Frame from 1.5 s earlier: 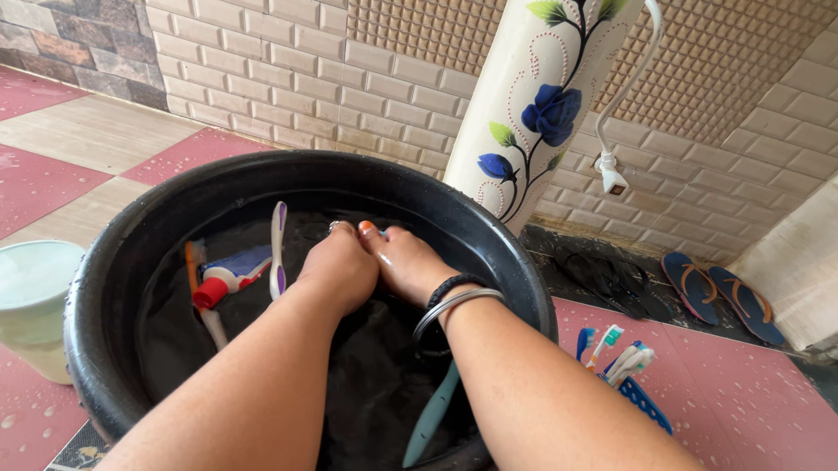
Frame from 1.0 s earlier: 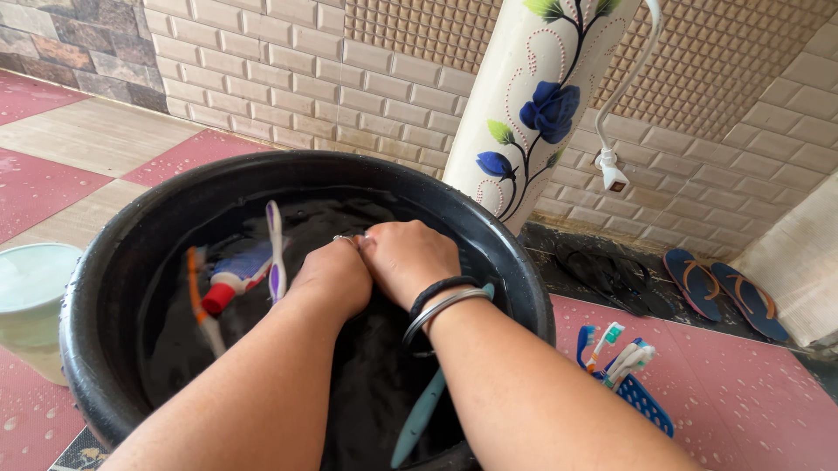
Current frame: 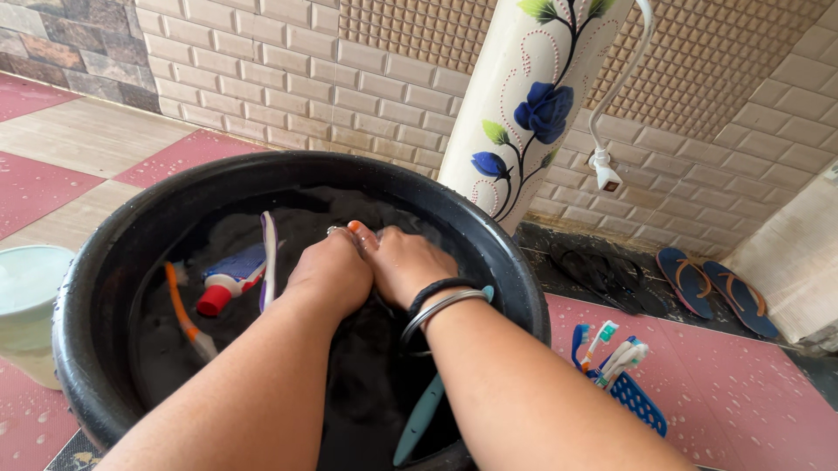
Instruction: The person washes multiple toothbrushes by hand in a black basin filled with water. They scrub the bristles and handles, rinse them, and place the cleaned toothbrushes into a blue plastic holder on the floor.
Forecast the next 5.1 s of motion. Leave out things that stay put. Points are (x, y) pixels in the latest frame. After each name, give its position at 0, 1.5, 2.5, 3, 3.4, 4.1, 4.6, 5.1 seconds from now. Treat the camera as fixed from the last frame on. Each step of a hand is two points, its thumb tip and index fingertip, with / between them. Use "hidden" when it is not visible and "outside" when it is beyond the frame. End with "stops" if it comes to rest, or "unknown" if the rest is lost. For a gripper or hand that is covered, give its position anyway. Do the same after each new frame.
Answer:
left hand: (355, 249)/(348, 247) (356, 267)/(356, 264) (367, 310)/(363, 312) (353, 274)/(347, 273) (374, 287)/(372, 288) (382, 280)/(387, 296) (362, 304)/(357, 308) (380, 236)/(382, 233)
right hand: (359, 225)/(384, 256) (343, 222)/(363, 256) (366, 286)/(359, 284) (350, 245)/(363, 246) (374, 233)/(375, 247) (386, 226)/(397, 253) (334, 272)/(346, 268) (390, 194)/(391, 225)

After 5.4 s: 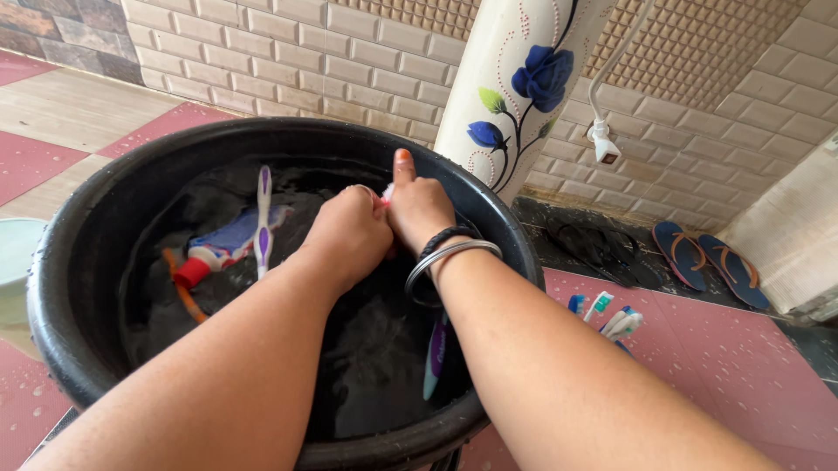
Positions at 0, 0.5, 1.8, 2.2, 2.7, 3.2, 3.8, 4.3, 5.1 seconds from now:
orange and pink toothbrush with blue-white bristles: (384, 199) hidden (355, 211) (359, 221) (355, 220) (351, 220) hidden hidden hidden
left hand: (387, 216)/(384, 226) (356, 268)/(358, 256) (359, 224)/(337, 228) (340, 267)/(343, 253) (350, 268)/(324, 231) (349, 238)/(336, 232) (362, 217)/(343, 230) (355, 209)/(336, 222) (334, 214)/(323, 228)
right hand: (400, 145)/(396, 197) (350, 217)/(362, 230) (356, 215)/(360, 194) (349, 229)/(348, 218) (340, 214)/(333, 212) (356, 213)/(353, 207) (365, 212)/(356, 208) (361, 204)/(355, 200) (341, 192)/(337, 188)

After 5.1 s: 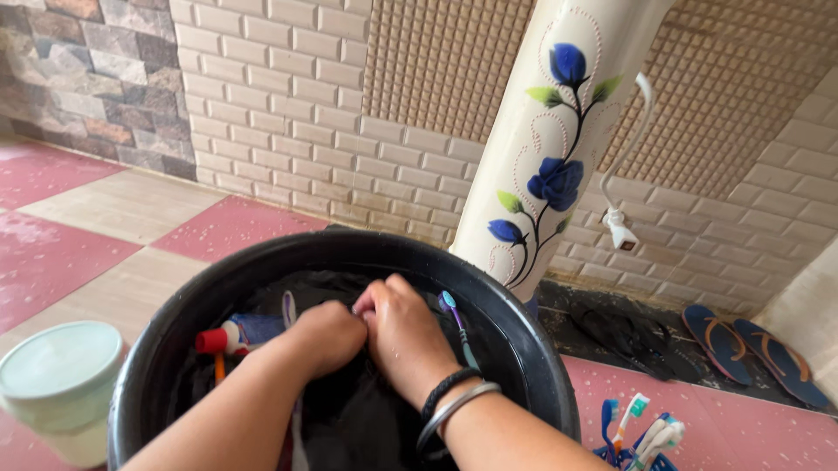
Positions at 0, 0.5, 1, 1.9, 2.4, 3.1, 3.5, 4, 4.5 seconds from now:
orange and pink toothbrush with blue-white bristles: hidden (363, 327) (358, 311) (363, 329) (365, 339) hidden hidden (329, 422) (310, 416)
left hand: (360, 326)/(348, 338) (356, 351)/(345, 362) (355, 346)/(348, 355) (338, 352)/(336, 355) (347, 361)/(342, 366) (357, 366)/(346, 383) (338, 342)/(329, 343) (369, 356)/(386, 364) (353, 360)/(353, 356)
right hand: (368, 317)/(364, 312) (373, 315)/(381, 314) (359, 317)/(356, 313) (362, 315)/(355, 312) (380, 320)/(372, 318) (379, 335)/(375, 335) (355, 317)/(347, 326) (359, 310)/(362, 338) (364, 330)/(361, 323)

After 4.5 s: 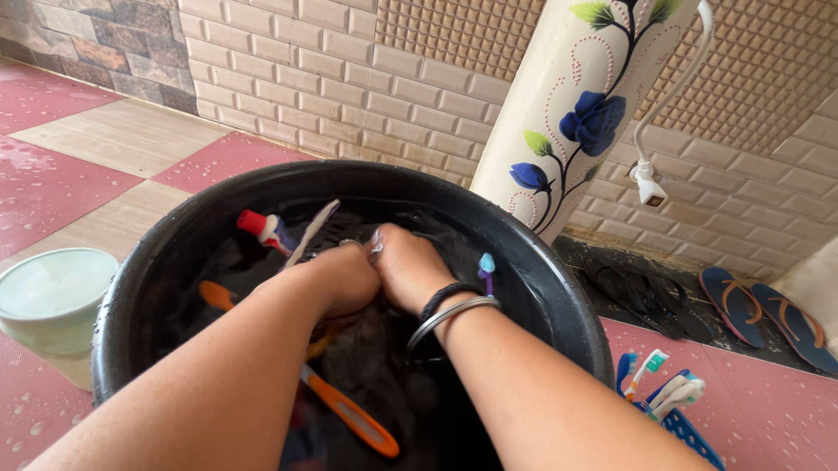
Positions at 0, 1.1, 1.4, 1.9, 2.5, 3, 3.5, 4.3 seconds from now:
orange and pink toothbrush with blue-white bristles: (321, 343) hidden hidden hidden hidden hidden (385, 235) (373, 230)
left hand: (364, 290)/(364, 288) (359, 279)/(354, 282) (361, 282)/(360, 287) (362, 282)/(362, 288) (358, 285)/(358, 291) (354, 268)/(354, 267) (382, 241)/(366, 261) (378, 235)/(362, 255)
right hand: (377, 260)/(373, 253) (363, 255)/(364, 246) (378, 268)/(380, 263) (373, 256)/(383, 259) (381, 257)/(380, 257) (375, 244)/(387, 244) (391, 226)/(390, 238) (378, 214)/(368, 221)

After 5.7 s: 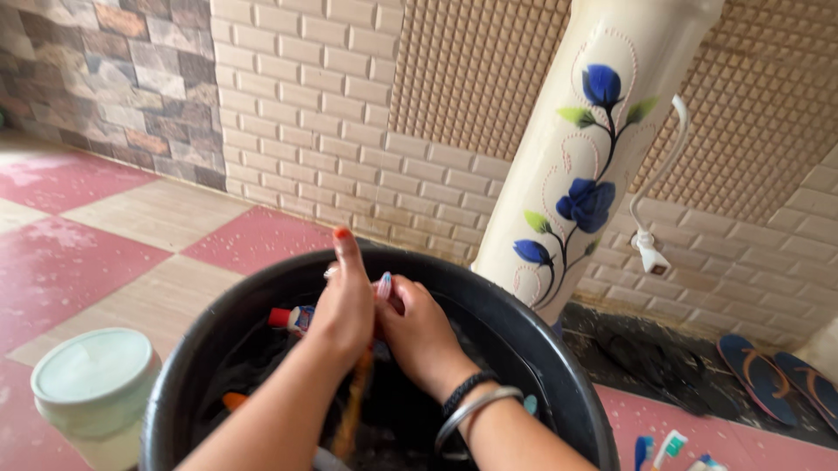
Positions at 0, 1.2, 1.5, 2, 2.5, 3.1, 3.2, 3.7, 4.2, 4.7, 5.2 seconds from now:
orange and pink toothbrush with blue-white bristles: (361, 369) (383, 324) (388, 313) hidden hidden hidden hidden hidden hidden (427, 401) (402, 400)
left hand: (340, 230)/(350, 260) (352, 298)/(341, 309) (345, 338)/(313, 313) (379, 322)/(378, 324) (379, 316)/(388, 313) (390, 310)/(385, 340) (385, 325)/(386, 342) (381, 352)/(380, 333) (382, 345)/(390, 337) (399, 356)/(400, 333) (395, 372)/(389, 357)
right hand: (374, 289)/(373, 299) (372, 294)/(395, 342) (384, 318)/(393, 308) (387, 298)/(396, 334) (406, 307)/(417, 329) (384, 343)/(400, 332) (389, 340)/(395, 350) (393, 317)/(411, 319) (403, 313)/(411, 329) (409, 308)/(400, 303) (399, 348)/(393, 338)

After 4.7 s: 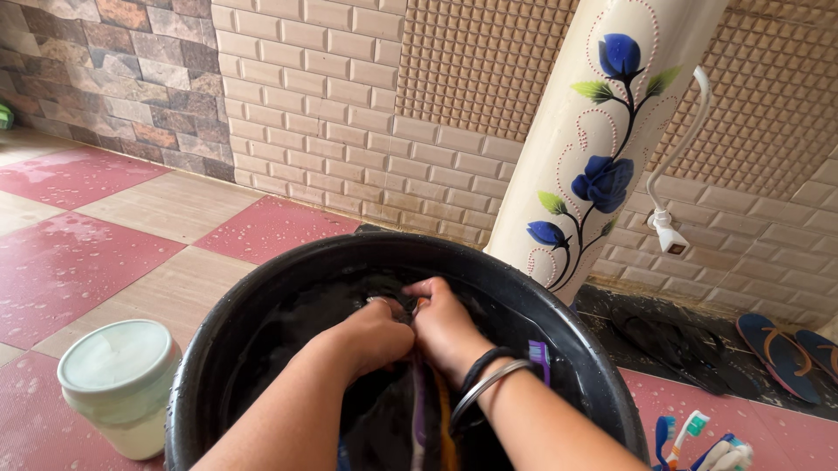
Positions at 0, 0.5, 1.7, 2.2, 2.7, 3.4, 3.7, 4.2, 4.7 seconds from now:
orange and pink toothbrush with blue-white bristles: (439, 390) (414, 389) hidden hidden hidden outside outside outside outside
left hand: (410, 345)/(410, 323) (407, 361)/(399, 347) (374, 343)/(377, 336) (379, 258)/(383, 303) (397, 254)/(398, 280) outside/(823, 196) outside (818, 466)/(754, 417) outside
right hand: (419, 298)/(410, 293) (410, 338)/(403, 327) (398, 304)/(375, 291) (388, 286)/(387, 292) (396, 285)/(392, 282) outside outside outside/(818, 456) outside/(738, 461)

